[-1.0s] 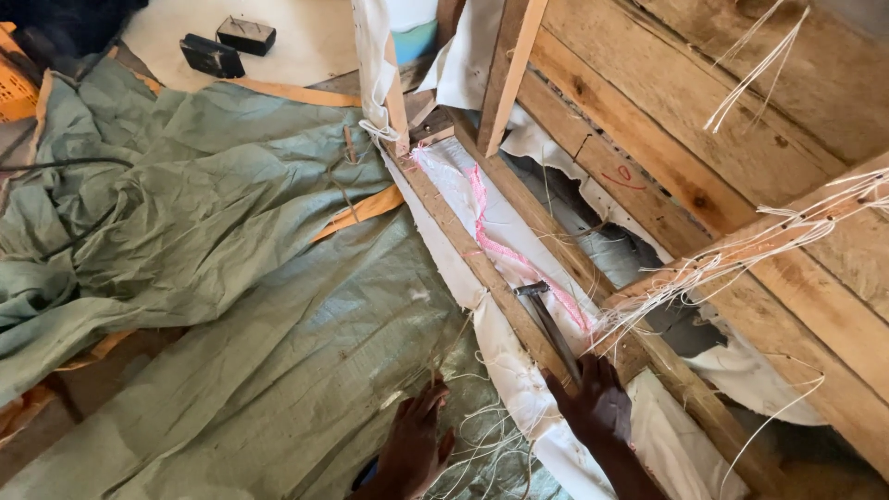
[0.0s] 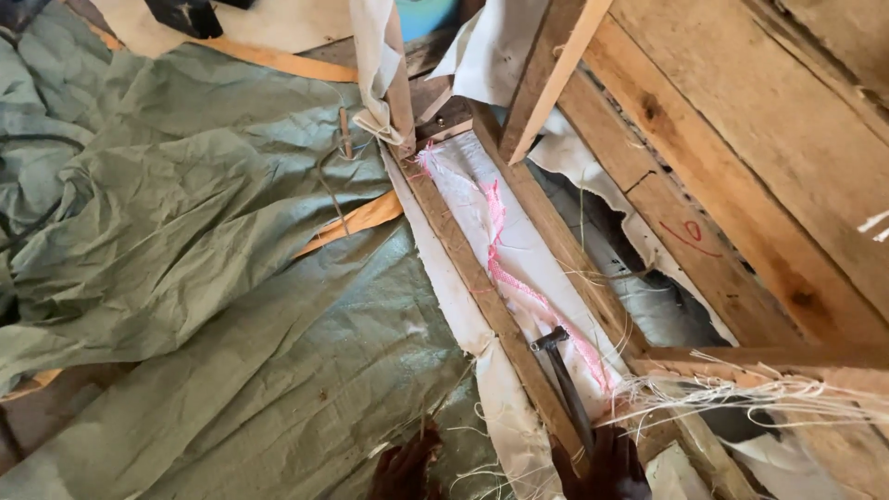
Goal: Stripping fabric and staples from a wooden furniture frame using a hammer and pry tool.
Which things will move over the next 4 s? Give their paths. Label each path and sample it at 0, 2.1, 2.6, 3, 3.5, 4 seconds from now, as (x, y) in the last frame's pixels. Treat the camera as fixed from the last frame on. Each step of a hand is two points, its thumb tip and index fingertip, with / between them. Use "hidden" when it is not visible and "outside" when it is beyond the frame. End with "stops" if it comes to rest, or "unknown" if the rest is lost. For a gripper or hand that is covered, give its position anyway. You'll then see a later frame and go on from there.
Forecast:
small nail: hidden hidden hidden hidden (523, 439) outside
right hand: (555, 435)/(595, 439) (444, 245)/(462, 264) (456, 113)/(464, 115) (475, 250)/(467, 255) (525, 447)/(511, 449) outside

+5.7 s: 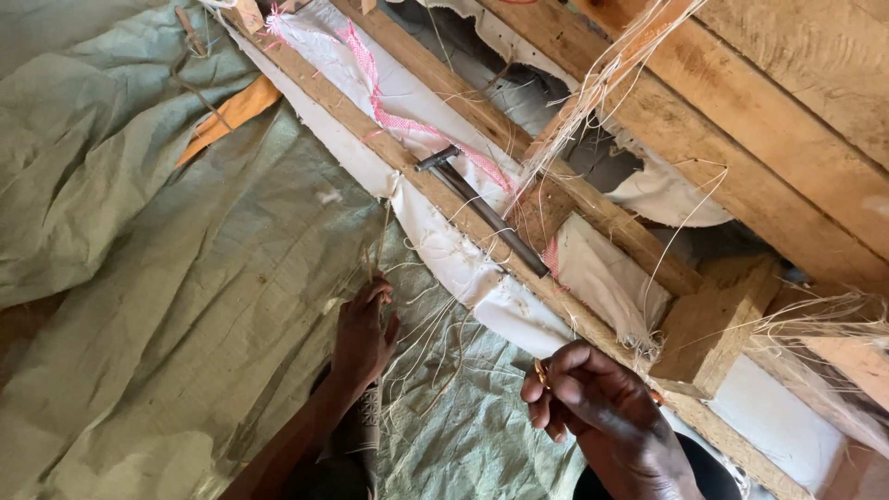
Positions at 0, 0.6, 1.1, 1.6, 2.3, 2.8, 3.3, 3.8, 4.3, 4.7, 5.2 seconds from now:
metal hammer: (488, 212) (488, 212) (486, 208) (489, 191) (451, 164) (444, 193) (444, 207) (445, 200) (442, 209) (444, 187) (463, 181)
strand of twine: (383, 239) (384, 237) (370, 235) (399, 184) (388, 206) (373, 202) (378, 215) (383, 214) (378, 215) (374, 222) (375, 232)
small nail: (542, 374) (514, 317) hidden hidden hidden hidden hidden hidden hidden hidden hidden
left hand: (395, 316)/(393, 290) (396, 317)/(394, 302) (349, 264)/(350, 256) (398, 174)/(395, 198) (384, 212)/(384, 239) (361, 211)/(358, 233) (347, 195)/(346, 220) (336, 196)/(347, 221) (331, 196)/(337, 221) (344, 214)/(338, 247) (374, 265)/(375, 279)
right hand: (562, 382)/(558, 385) (510, 333)/(507, 332) (521, 243)/(528, 230) (499, 230)/(509, 234) (460, 219)/(483, 250) (481, 256)/(468, 239) (467, 258)/(474, 256) (476, 257)/(463, 243) (459, 251)/(479, 253) (465, 237)/(490, 238) (475, 219)/(494, 226)

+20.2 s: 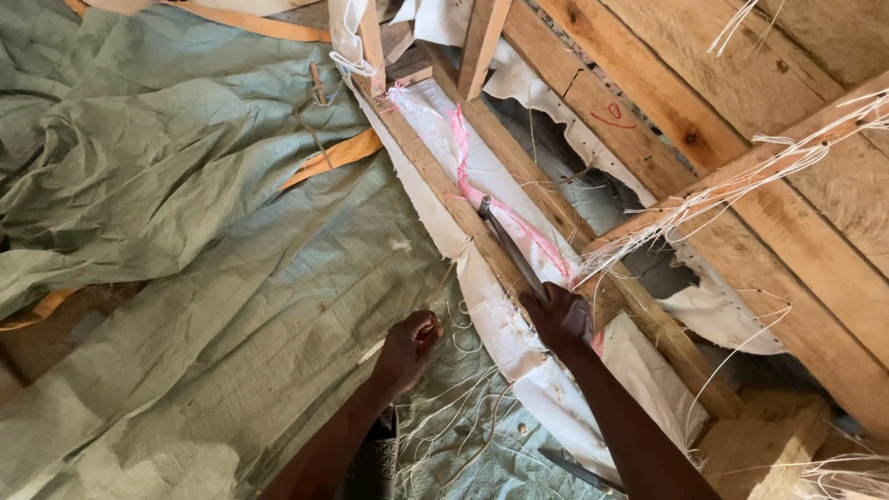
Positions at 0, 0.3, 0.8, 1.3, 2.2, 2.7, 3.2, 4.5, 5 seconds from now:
left hand: (439, 324)/(433, 339) (441, 327)/(436, 339) (432, 293)/(420, 312) (426, 301)/(412, 319) stops
right hand: (519, 295)/(541, 309) (520, 295)/(539, 310) (519, 295)/(538, 308) (522, 291)/(536, 308) (522, 293)/(537, 308) (521, 294)/(536, 307) (521, 294)/(535, 306) (534, 278)/(542, 314) (521, 276)/(545, 311)

